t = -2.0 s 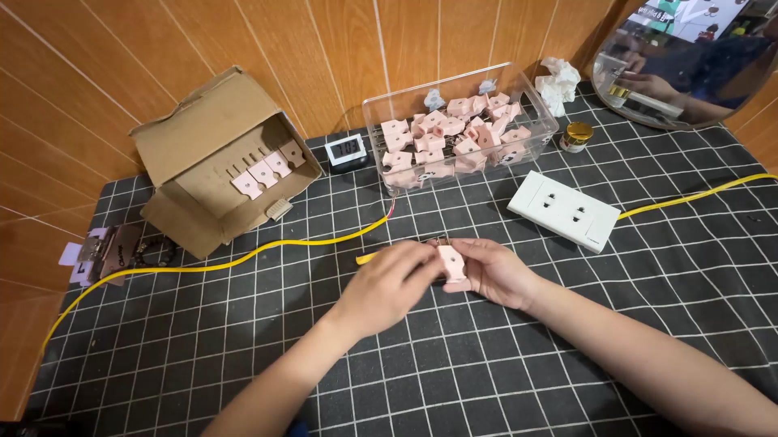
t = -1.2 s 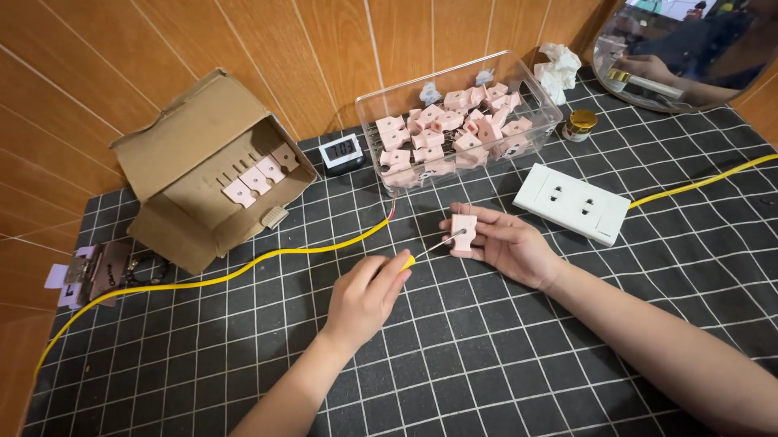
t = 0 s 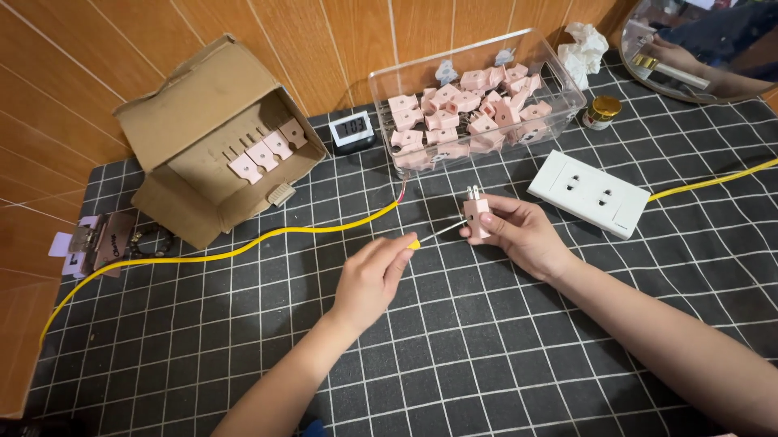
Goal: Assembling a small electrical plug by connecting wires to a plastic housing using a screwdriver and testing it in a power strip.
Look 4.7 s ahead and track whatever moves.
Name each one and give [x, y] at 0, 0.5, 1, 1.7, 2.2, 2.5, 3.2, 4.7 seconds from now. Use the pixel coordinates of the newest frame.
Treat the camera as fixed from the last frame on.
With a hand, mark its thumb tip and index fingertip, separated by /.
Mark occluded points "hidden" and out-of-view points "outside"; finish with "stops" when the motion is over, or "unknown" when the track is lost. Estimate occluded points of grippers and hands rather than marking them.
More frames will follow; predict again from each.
left hand: [409, 252]/[416, 237] [403, 252]/[416, 237] [394, 239]/[407, 229] [407, 250]/[400, 212] [399, 245]/[401, 213] [401, 242]/[403, 223] [385, 229]/[400, 232] [409, 244]/[403, 215]

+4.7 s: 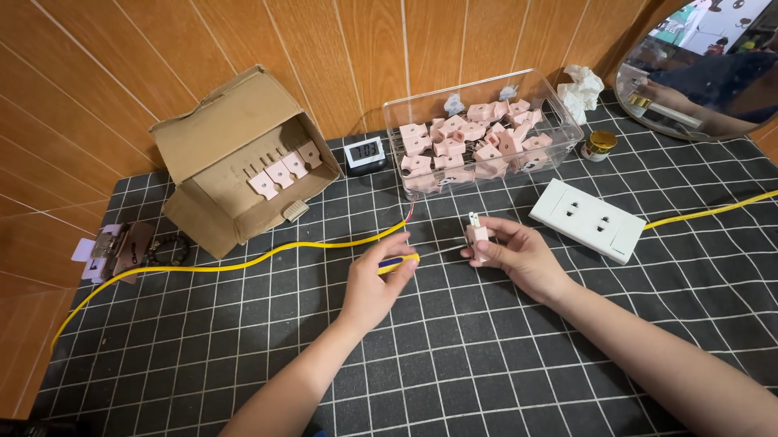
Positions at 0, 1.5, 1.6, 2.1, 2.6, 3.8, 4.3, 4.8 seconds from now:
left hand: [415, 261]/[410, 233] [394, 247]/[406, 252] [395, 247]/[407, 252] [410, 253]/[415, 252] stops

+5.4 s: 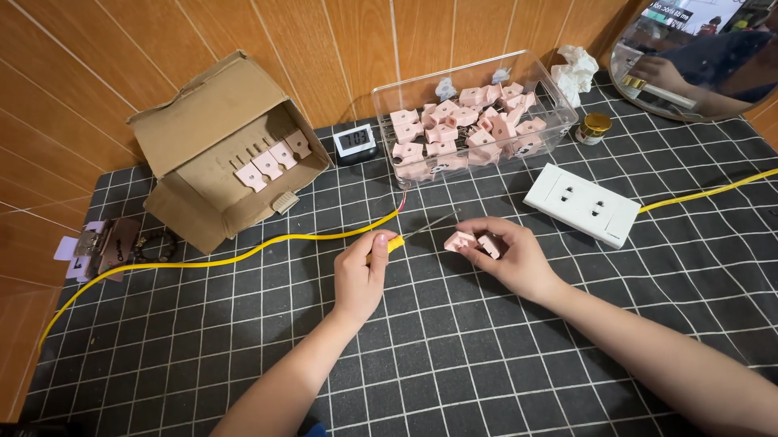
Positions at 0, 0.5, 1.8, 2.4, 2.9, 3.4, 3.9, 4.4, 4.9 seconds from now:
yellow-handled screwdriver: [396, 242] [397, 242] [399, 247] [399, 248] [408, 247] stops
pink plug housing half: [458, 242] [473, 259] [493, 193] stops
pink plug housing half: [489, 246] [483, 216] [468, 187] stops
left hand: [383, 236]/[395, 234] [383, 237]/[395, 237] [387, 239]/[398, 240] [386, 240]/[397, 236] [412, 252]/[414, 238] [409, 253]/[413, 240] [404, 251]/[412, 248] [408, 256]/[415, 234] [407, 251]/[413, 239]
right hand: [460, 252]/[458, 226] [474, 224]/[474, 227] [482, 221]/[477, 191] [469, 241]/[466, 233] [480, 220]/[471, 213] [480, 223]/[471, 216] stops

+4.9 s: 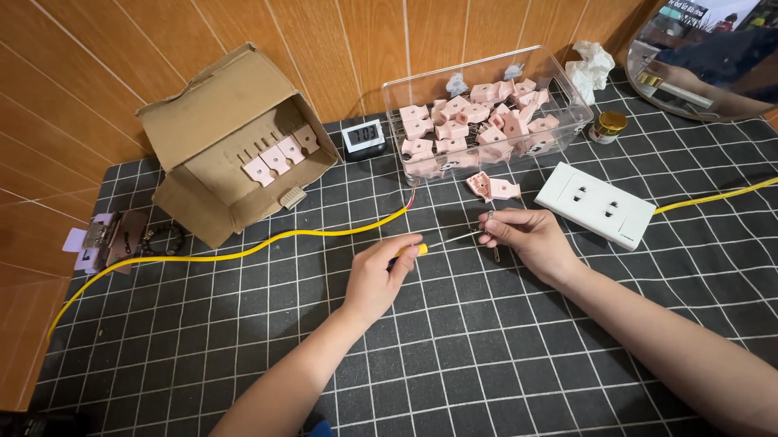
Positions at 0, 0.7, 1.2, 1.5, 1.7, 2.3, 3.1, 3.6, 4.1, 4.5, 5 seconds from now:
yellow-handled screwdriver: [421, 249] [420, 252] [405, 238] [405, 238] [405, 238] [412, 240] [417, 246] stops
metal plug prong: [486, 221] [486, 222] [458, 260] stops
metal plug prong: [496, 255] [496, 255] hidden hidden hidden [481, 234] [483, 230] stops
left hand: [416, 248]/[423, 237] [415, 248]/[421, 239] [388, 227]/[404, 231] [387, 226]/[402, 232] [387, 226]/[403, 233] [409, 238]/[412, 237] [415, 246]/[423, 240] [415, 251]/[422, 233] [409, 244]/[416, 234] [416, 253]/[421, 245] [423, 253]/[419, 232]
right hand: [486, 224]/[478, 216] [484, 227]/[477, 218] [478, 239]/[468, 219] [502, 252]/[483, 251] [506, 250]/[488, 248] [484, 233]/[478, 232] stops

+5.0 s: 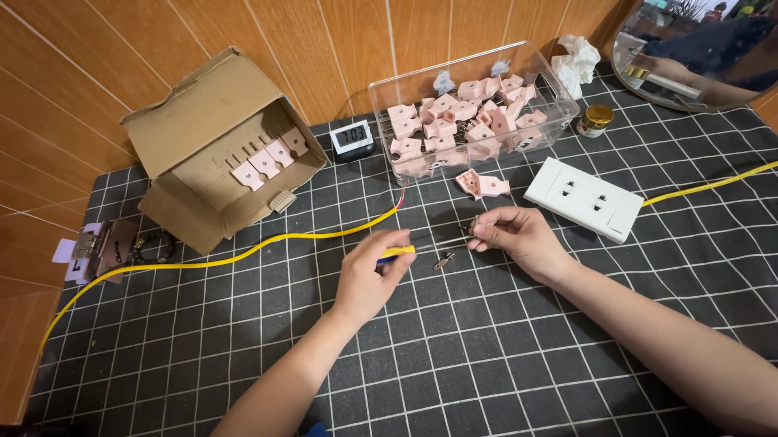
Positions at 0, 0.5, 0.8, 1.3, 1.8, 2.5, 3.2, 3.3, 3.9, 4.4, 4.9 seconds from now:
yellow-handled screwdriver: [407, 250] [391, 234] [401, 245] stops
metal plug prong: [473, 227] [473, 227] [472, 228] [471, 228] [476, 226] [470, 238] [465, 244] [466, 243] [469, 238] stops
yellow cable with stripped end: [224, 261] [224, 261] [224, 261] [224, 270] [245, 283] [257, 277] [257, 285] [257, 286] [259, 288] [260, 286] [258, 295]
left hand: [414, 253]/[409, 232] [395, 237]/[387, 223] [399, 241]/[395, 238] [384, 240]/[384, 233] [412, 259]/[424, 241] [417, 269]/[439, 257] [422, 276]/[440, 263] [423, 276]/[441, 264] [428, 279]/[443, 268] [425, 276]/[443, 265] [395, 260]/[403, 241]

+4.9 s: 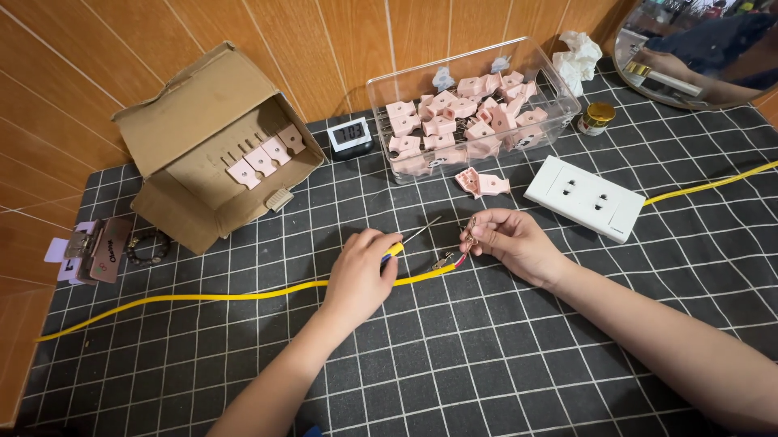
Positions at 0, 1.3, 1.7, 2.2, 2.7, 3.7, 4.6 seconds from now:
yellow-handled screwdriver: [395, 249] [405, 250] [409, 252] [420, 253] [423, 289] [415, 290] [417, 292]
metal plug prong: [442, 261] [442, 261] [442, 261] [442, 261] [442, 261] hidden [470, 229]
left hand: [393, 259]/[401, 240] [395, 250]/[397, 232] [406, 259]/[412, 249] [409, 267]/[421, 252] [429, 276]/[424, 268] [428, 283]/[425, 271] [427, 283]/[425, 273]
right hand: [471, 230]/[464, 229] [469, 233]/[466, 229] [468, 233]/[466, 230] [469, 231]/[465, 230] [477, 221]/[473, 221] [460, 257]/[460, 251] [479, 225]/[475, 222]

